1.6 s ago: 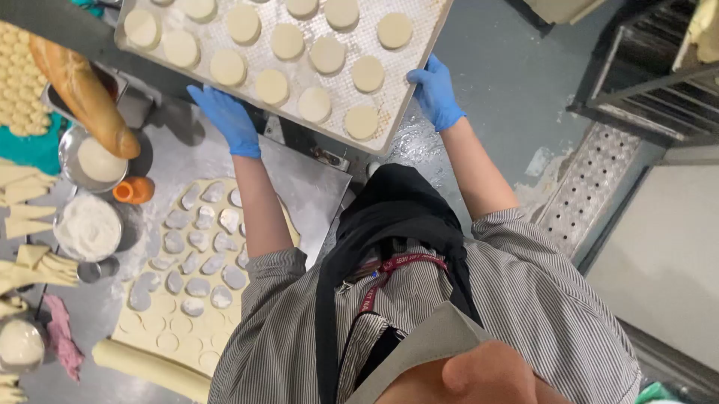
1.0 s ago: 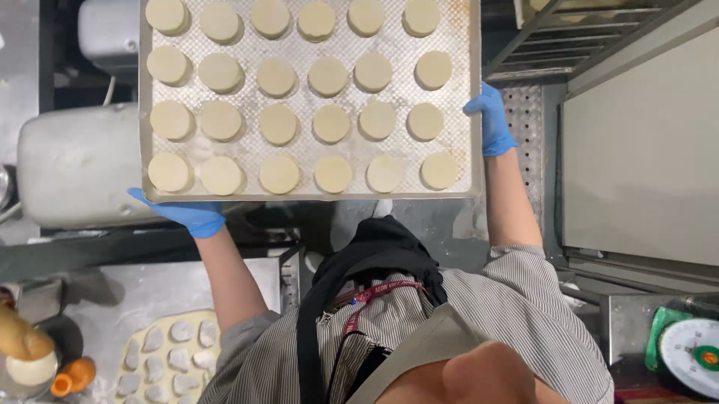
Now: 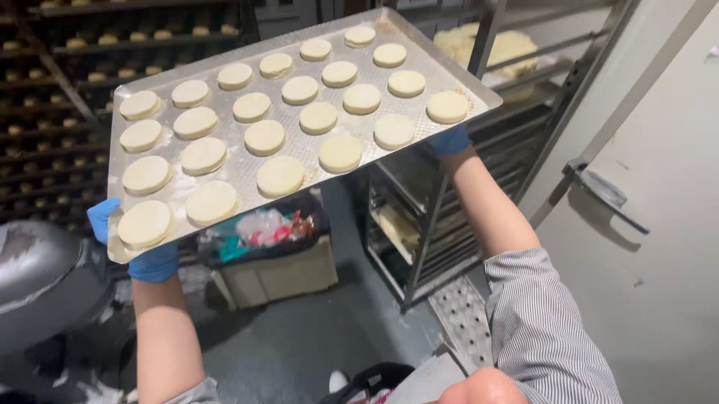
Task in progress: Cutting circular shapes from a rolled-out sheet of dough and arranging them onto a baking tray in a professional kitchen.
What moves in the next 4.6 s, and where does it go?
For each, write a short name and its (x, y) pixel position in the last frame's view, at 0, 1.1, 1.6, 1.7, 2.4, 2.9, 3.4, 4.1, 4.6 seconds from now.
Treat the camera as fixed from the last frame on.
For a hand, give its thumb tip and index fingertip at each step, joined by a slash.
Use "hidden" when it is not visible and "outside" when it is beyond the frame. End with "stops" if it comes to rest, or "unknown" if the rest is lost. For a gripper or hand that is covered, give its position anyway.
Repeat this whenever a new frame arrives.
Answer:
silver baking tray of dough rounds: (286, 126) (301, 21) hidden hidden hidden hidden hidden hidden hidden
dark perforated baking tray: (410, 174) (410, 174) (410, 174) (410, 174) (431, 137) (417, 135) (310, 181) (269, 246) (247, 232)
left hand: (120, 171)/(133, 135) (152, 73)/(145, 54) unknown
right hand: (452, 18)/(421, 4) (456, 2)/outside (465, 196)/(444, 177) (460, 209)/(444, 191) (463, 214)/(452, 204) (449, 213)/(440, 202) (433, 171)/(413, 161) (337, 196)/(337, 199) (356, 207)/(349, 205)

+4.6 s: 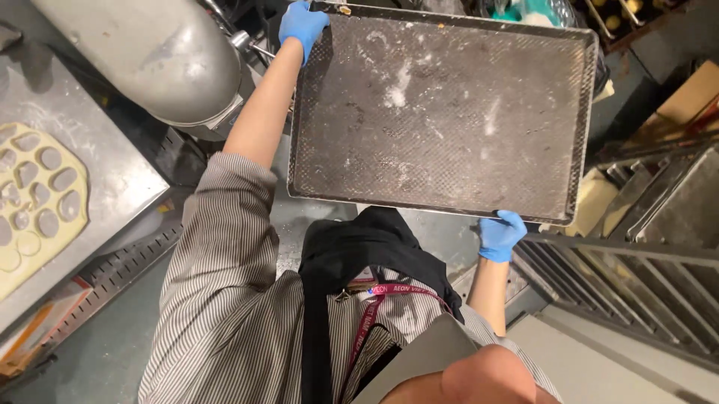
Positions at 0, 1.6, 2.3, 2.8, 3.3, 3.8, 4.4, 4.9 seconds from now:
dark perforated baking tray: (442, 112) (426, 113) (317, 51) (289, 12) outside (332, 48) (383, 54) (383, 54)
left hand: (324, 19)/(313, 12) (378, 1)/(367, 6) (143, 53)/(169, 37) (202, 116)/(205, 96) (229, 116)/(245, 109) (277, 126)/(282, 136) (164, 113)/(164, 106) (155, 125)/(147, 121)
right hand: (506, 215)/(504, 204) (475, 216)/(476, 191) (391, 120)/(386, 113) outside outside (374, 36)/outside (189, 90)/(184, 81) (194, 122)/(186, 109)

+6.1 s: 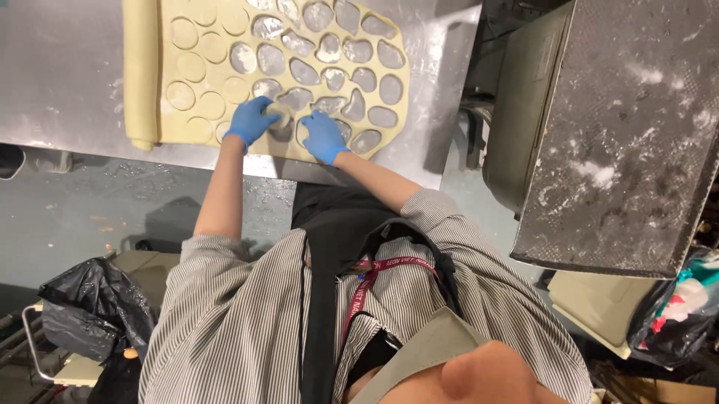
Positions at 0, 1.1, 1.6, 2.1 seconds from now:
round dough piece: (275, 117) (359, 30) outside outside
left hand: (281, 119)/(273, 107) (356, 25)/(362, 9) outside outside

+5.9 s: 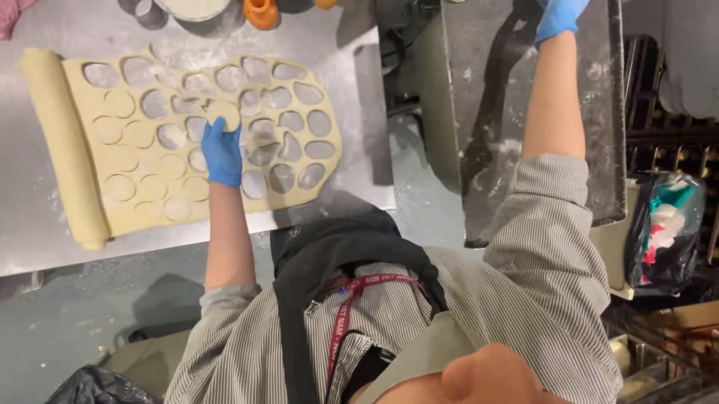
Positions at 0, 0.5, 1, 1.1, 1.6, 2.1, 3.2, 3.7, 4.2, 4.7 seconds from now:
dark perforated baking tray: (534, 107) (534, 107) (534, 107) (534, 107) (534, 107) (534, 107) (534, 107) (534, 107) (534, 107) (517, 134)
round dough piece: (222, 116) outside outside outside hidden hidden (567, 7) stops
round dough piece: hidden hidden hidden hidden hidden hidden (294, 137) (366, 99) (471, 44) (184, 134)
round dough piece: hidden hidden hidden hidden hidden hidden hidden (229, 58) (210, 115) (184, 187)
left hand: (218, 115)/(218, 102) outside (315, 46)/(307, 25) (252, 83)/(243, 68) (115, 151)/(104, 149) (132, 136)/(117, 131) (119, 158)/(111, 153) (220, 58)/(215, 51) unknown

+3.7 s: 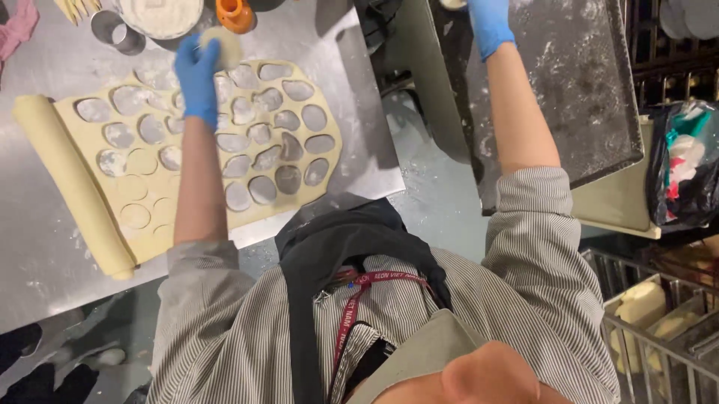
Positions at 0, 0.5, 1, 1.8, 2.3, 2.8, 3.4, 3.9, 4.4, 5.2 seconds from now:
dark perforated baking tray: (545, 73) (545, 73) (536, 63) (435, 122) (284, 76) (284, 75) (368, 73) (432, 80) (472, 82) (532, 72)
round dough piece: (369, 55) outside outside stops
round dough piece: (221, 47) (359, 4) outside stops

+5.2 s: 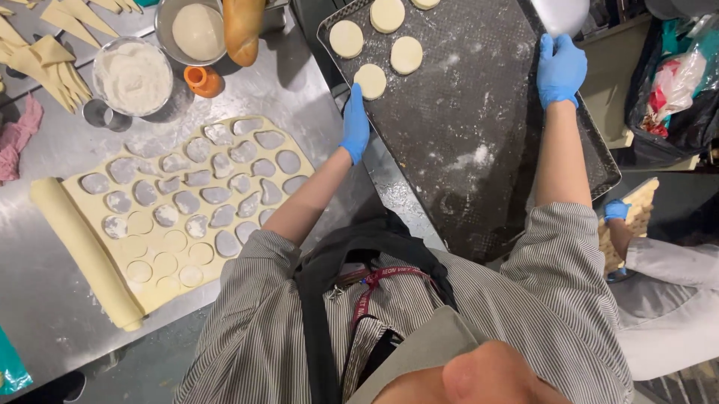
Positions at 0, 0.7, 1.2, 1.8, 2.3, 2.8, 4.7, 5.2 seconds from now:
dark perforated baking tray: (472, 112) (474, 100) (436, 102) stops
round dough piece: (139, 222) (139, 222) (139, 222) (139, 222) (164, 193) (160, 215) hidden (380, 19)
round dough piece: (134, 247) (134, 247) hidden hidden (146, 235) (151, 228) hidden hidden
left hand: (356, 88)/(361, 81) (376, 93)/(386, 99) (293, 162)/(297, 154) (136, 240)/(133, 236) (147, 239)/(143, 237) (142, 226)/(144, 225) (337, 47)/(333, 48) (105, 217)/(93, 213)
right hand: (545, 36)/(552, 45) (545, 26)/(555, 26) (304, 53)/(291, 54) (154, 217)/(131, 212) (165, 191)/(156, 191) (163, 221)/(151, 214) unknown

